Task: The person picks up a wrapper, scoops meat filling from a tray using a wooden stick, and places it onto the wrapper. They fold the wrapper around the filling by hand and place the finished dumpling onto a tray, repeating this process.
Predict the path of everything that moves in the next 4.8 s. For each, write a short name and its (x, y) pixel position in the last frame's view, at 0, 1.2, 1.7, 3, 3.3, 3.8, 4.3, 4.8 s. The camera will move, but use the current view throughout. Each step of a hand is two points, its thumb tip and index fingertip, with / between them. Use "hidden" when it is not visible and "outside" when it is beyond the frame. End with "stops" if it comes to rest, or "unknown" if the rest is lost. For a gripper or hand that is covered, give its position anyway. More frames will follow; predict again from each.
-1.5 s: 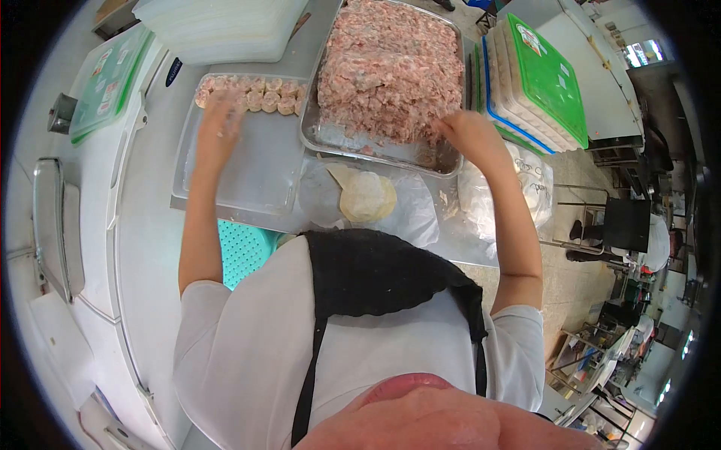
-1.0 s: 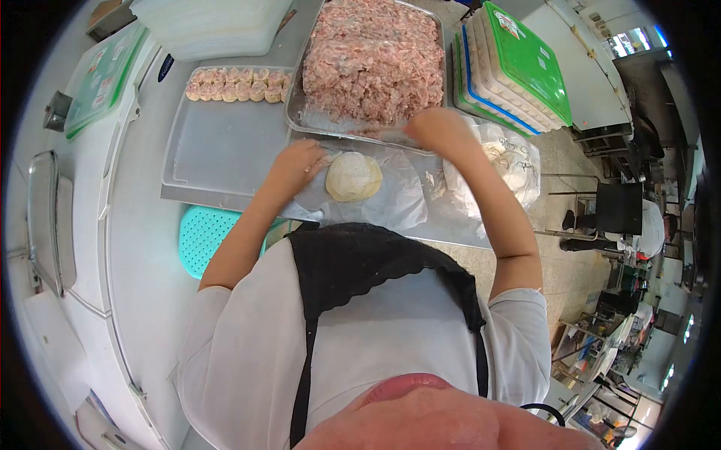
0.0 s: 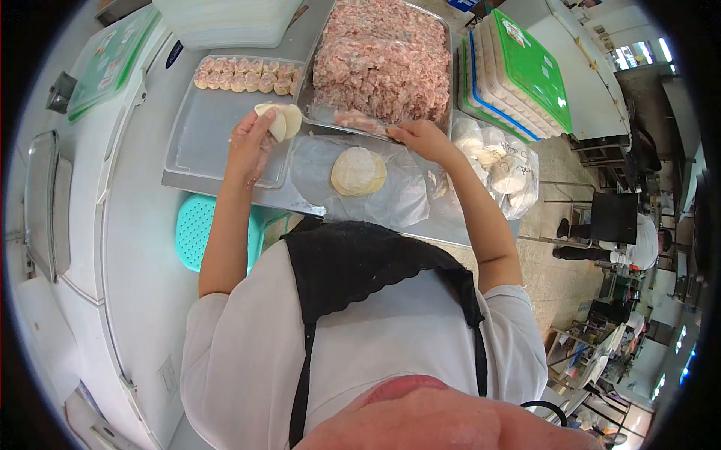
wooden stick: (370, 127) (423, 100) (445, 123) (456, 109) (448, 129) (464, 121) (394, 119) (404, 133)
round dumpling wrapper: (278, 119) (386, 79) (416, 105) (433, 114) (416, 114) (406, 105) (234, 112) (281, 103)
left hand: (269, 110)/(275, 101) (366, 40)/(380, 44) (422, 121)/(425, 91) (435, 122)/(439, 94) (422, 131)/(421, 113) (418, 122)/(415, 92) (243, 123)/(237, 98) (289, 111)/(283, 75)
right hand: (391, 127)/(393, 133) (453, 133)/(452, 117) (476, 147)/(462, 130) (479, 131)/(473, 123) (474, 143)/(465, 128) (491, 146)/(483, 128) (417, 140)/(414, 128) (416, 166)/(417, 160)

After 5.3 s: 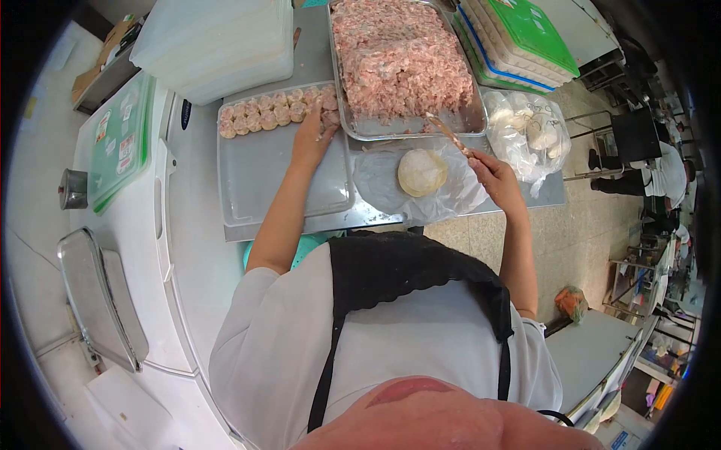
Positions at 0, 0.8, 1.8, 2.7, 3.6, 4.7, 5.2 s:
wooden stick: (448, 135) (477, 111) (459, 125) (436, 83) (454, 126) (434, 100) (467, 78)
round dumpling wrapper: hidden (436, 167) (420, 158) (400, 91) (365, 114) (399, 91) (424, 74)
left hand: (334, 122)/(320, 95) (364, 130)/(362, 101) (403, 147)/(402, 140) (375, 68)/(391, 62) (332, 103)/(346, 88) (357, 68)/(386, 66) (445, 81)/(415, 55)
right hand: (471, 159)/(467, 153) (484, 91)/(486, 93) (478, 122)/(478, 120) (452, 88)/(442, 96) (475, 119)/(479, 126) (466, 113)/(459, 101) (504, 98)/(491, 96)

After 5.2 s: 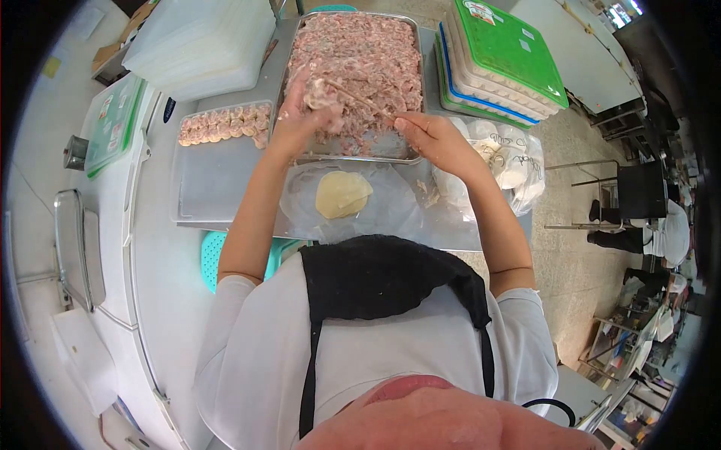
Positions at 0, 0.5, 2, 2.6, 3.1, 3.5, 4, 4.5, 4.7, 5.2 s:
wooden stick: (360, 99) (386, 117) (306, 142) (363, 152) (388, 131) (410, 139) (385, 133) (369, 153) (375, 149) (332, 133)
round dumpling wrapper: (320, 96) (347, 114) (232, 135) (247, 139) stops
round dumpling wrapper: hidden hidden hidden hidden (343, 195) (352, 192) (307, 161) (286, 158) (256, 153) (254, 126)
left hand: (336, 103)/(320, 76) (359, 121)/(353, 104) (237, 147)/(229, 123) (252, 142)/(235, 116) (313, 172)/(311, 158) (351, 188)/(347, 178) (285, 157)/(291, 151) (280, 156)/(280, 144) (251, 154)/(246, 143) (238, 119)/(243, 109)
right hand: (402, 120)/(399, 119) (418, 132)/(409, 121) (325, 158)/(328, 141) (385, 174)/(383, 176) (404, 121)/(406, 122) (418, 118)/(417, 120) (395, 114)/(400, 117) (391, 147)/(401, 147) (395, 144)/(405, 146) (344, 138)/(350, 147)

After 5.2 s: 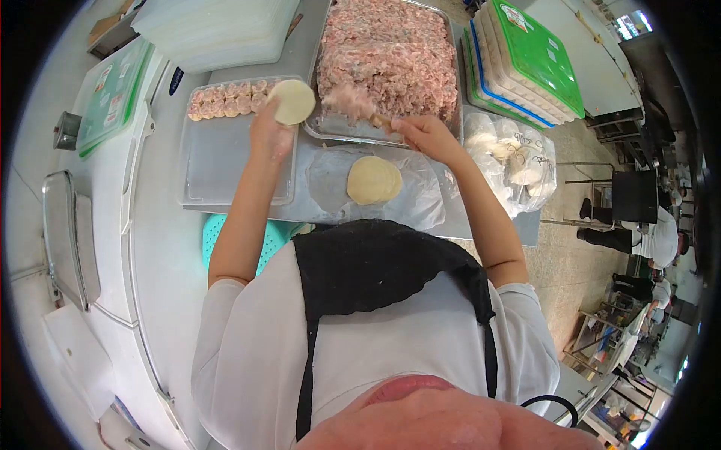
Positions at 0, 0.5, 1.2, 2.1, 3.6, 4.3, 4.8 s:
wooden stick: (379, 117) (414, 109) (489, 123) (468, 100) (356, 143) (439, 137) (441, 147)
round dumpling wrapper: (292, 101) (370, 92) (438, 104) (425, 104) (231, 134) (258, 118) (259, 120)
left hand: (273, 92)/(276, 82) (327, 70)/(362, 60) (444, 108)/(441, 66) (444, 119)/(428, 84) (237, 144)/(233, 123) (266, 126)/(253, 94) (381, 186)/(378, 169)
right hand: (394, 124)/(395, 134) (442, 122)/(441, 110) (494, 127)/(478, 127) (483, 113)/(476, 102) (391, 161)/(392, 145) (464, 141)/(475, 147) (450, 146)/(451, 147)

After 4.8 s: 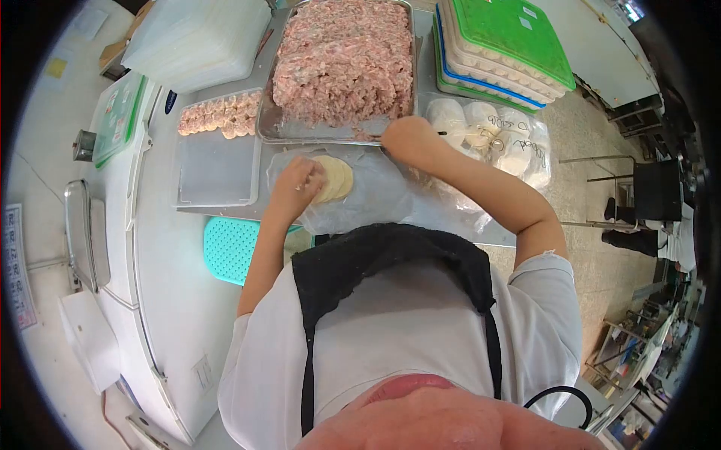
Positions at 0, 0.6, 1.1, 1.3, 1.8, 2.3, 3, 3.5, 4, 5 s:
wooden stick: (374, 137) (385, 136) (388, 117) (397, 116) stops
stack of round wrappers: (332, 179) (332, 179) (320, 166) (323, 149) (326, 130) (382, 152) (372, 178) (299, 157) (317, 138) (328, 145)
left hand: (322, 184)/(319, 168) (338, 184)/(328, 158) (316, 173)/(312, 152) (302, 156)/(302, 135) (258, 112)/(320, 105) (348, 189)/(342, 149) (298, 159)/(291, 153) (263, 137)/(282, 127) (285, 89)/(345, 96) (265, 112)/(340, 102)
right hand: (396, 137)/(400, 137) (404, 129)/(407, 129) (358, 130)/(357, 109) (320, 151)/(315, 127) (313, 133)/(305, 114) (377, 142)/(371, 129) (358, 166)/(351, 154) (317, 153)/(323, 141) (293, 156)/(290, 138) (332, 152)/(330, 133)

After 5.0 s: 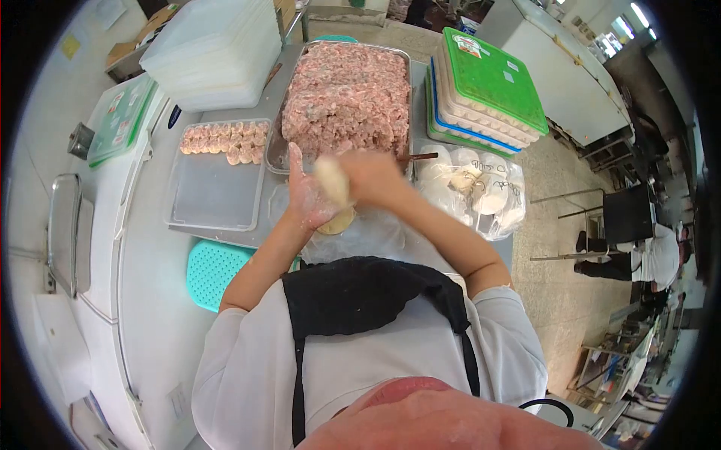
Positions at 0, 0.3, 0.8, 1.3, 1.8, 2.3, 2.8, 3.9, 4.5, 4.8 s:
wooden stick: (410, 157) (410, 157) (410, 157) (410, 157) (376, 163) (393, 166) (373, 173) (345, 154) (346, 145) (351, 142)
round dumpling wrapper: hidden hidden hidden hidden (326, 212) (335, 210) (319, 191) (282, 158) (321, 141) (319, 139)
stack of round wrappers: (331, 180) (338, 167) (307, 208) (354, 203) (333, 216) stops
left hand: (291, 139)/(356, 141) (278, 152)/(340, 146) (281, 155)/(338, 151) (267, 176)/(287, 174) (317, 221)/(318, 200) (338, 218)/(334, 209) (316, 183)/(314, 178) (269, 142)/(280, 139) (279, 118)/(315, 112) (284, 109)/(315, 111)
right hand: (343, 185)/(341, 168) (339, 164)/(328, 147) (310, 199)/(298, 181) (342, 195)/(341, 182) (404, 161)/(402, 152) (405, 153)/(407, 152) (397, 176)/(400, 176) (365, 158)/(366, 170) (376, 154)/(378, 142) (385, 158)/(384, 147)

